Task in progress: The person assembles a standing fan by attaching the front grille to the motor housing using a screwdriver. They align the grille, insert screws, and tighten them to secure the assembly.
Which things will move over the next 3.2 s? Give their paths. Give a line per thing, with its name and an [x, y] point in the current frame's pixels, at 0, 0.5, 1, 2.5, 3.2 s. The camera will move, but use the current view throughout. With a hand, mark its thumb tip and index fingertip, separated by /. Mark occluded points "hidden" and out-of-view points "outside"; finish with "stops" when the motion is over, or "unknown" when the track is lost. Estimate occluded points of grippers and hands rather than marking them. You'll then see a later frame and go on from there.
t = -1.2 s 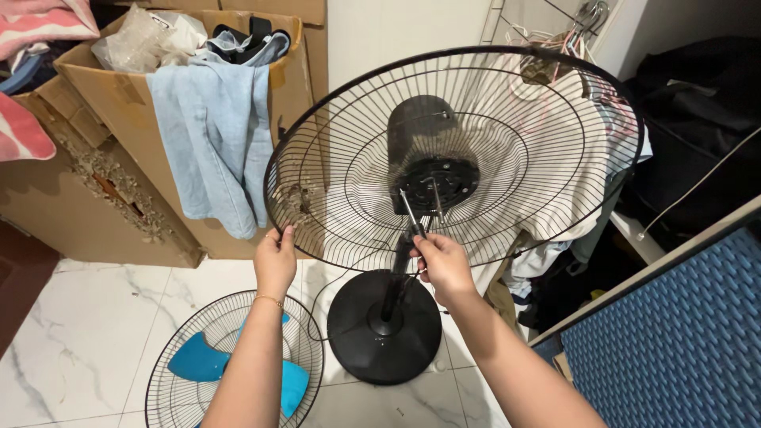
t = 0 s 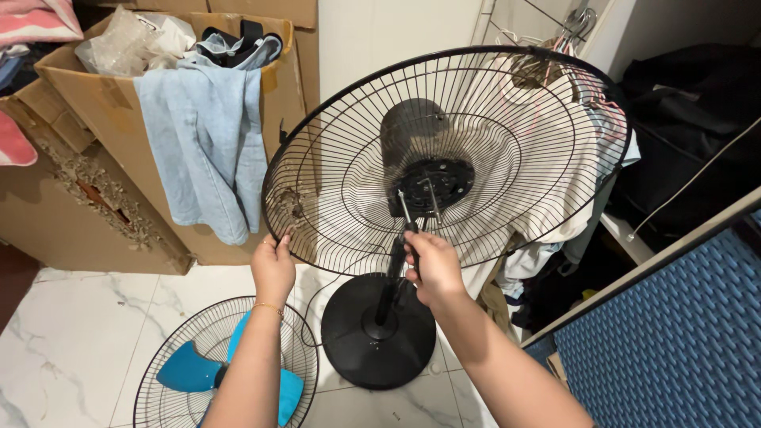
left hand: [285, 237]/[288, 234] [288, 234]/[291, 230] [286, 233]/[289, 230] [279, 219]/[278, 216] [279, 221]/[280, 217]
right hand: [409, 235]/[409, 242] [413, 231]/[406, 239] [415, 224]/[405, 234] [419, 240]/[418, 225] [417, 240]/[418, 223]

